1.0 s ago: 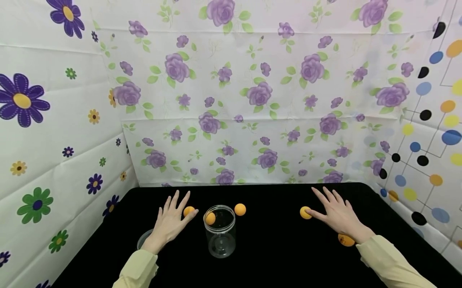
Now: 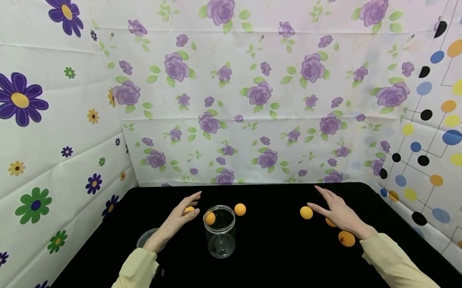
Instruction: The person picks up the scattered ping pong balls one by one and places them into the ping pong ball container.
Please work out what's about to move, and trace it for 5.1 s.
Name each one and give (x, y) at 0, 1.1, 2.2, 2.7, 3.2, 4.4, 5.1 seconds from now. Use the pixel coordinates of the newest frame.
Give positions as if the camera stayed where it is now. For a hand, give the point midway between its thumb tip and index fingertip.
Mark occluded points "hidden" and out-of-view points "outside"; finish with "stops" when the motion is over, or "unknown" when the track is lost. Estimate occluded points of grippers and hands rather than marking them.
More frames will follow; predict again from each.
clear plastic jar: (220, 232) (220, 232) (221, 232) (225, 231) (231, 229) (245, 227) (249, 228)
left hand: (199, 199) (209, 210) (214, 214) (217, 213) (224, 213) (237, 211) (242, 211)
right hand: (311, 195) (317, 194) (323, 205) (325, 209) (325, 212) (325, 215) (324, 217)

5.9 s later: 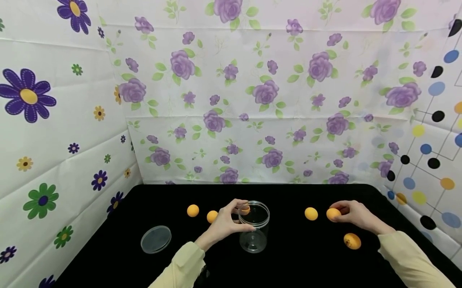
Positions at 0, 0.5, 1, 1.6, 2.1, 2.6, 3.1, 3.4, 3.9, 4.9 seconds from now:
orange ping pong ball: (334, 214) (328, 211) (323, 210) (316, 206) (306, 203) (298, 202) (290, 198) (286, 197) (280, 197) (266, 200)
right hand: (326, 211) (322, 207) (317, 205) (311, 202) (302, 200) (293, 197) (286, 194) (281, 193) (276, 193) (262, 196)

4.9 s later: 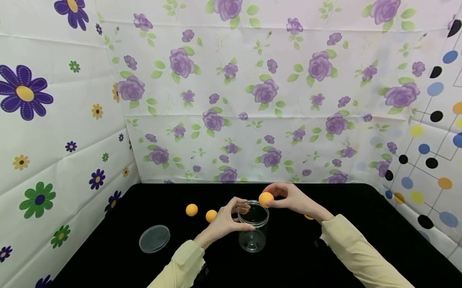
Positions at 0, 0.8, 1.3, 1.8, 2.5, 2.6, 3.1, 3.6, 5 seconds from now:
orange ping pong ball: (266, 199) (258, 203) (256, 204) (256, 204) (257, 238) stops
right hand: (262, 196) (255, 200) (253, 201) (252, 202) (253, 202) (254, 201) (260, 197) (274, 195) (300, 196)

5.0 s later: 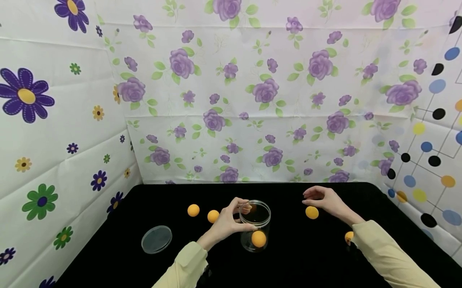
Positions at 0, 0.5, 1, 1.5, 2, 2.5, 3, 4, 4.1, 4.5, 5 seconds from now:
right hand: (301, 196) (304, 198) (305, 199) (306, 202) (306, 203) (306, 206) stops

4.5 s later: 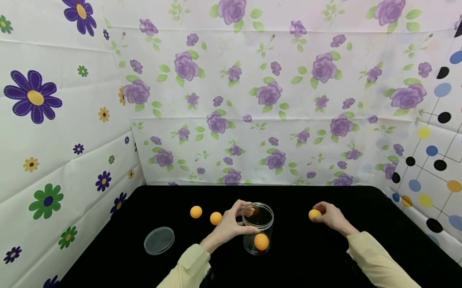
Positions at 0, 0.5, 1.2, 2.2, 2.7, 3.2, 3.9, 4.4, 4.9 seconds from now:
orange ping pong ball: (315, 215) (314, 214) (305, 210) (296, 204) (290, 199) (282, 199) (272, 198) (264, 200) (261, 201)
right hand: (308, 212) (307, 211) (298, 207) (290, 200) (285, 195) (277, 195) (266, 195) (260, 196) (256, 197)

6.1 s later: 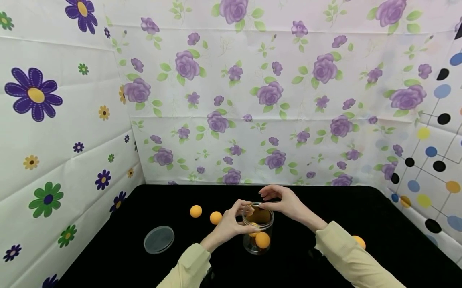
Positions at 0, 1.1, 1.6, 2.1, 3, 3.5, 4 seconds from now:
right hand: (257, 196) (274, 197) (284, 200) (294, 199) (317, 205) (328, 212) (337, 216)

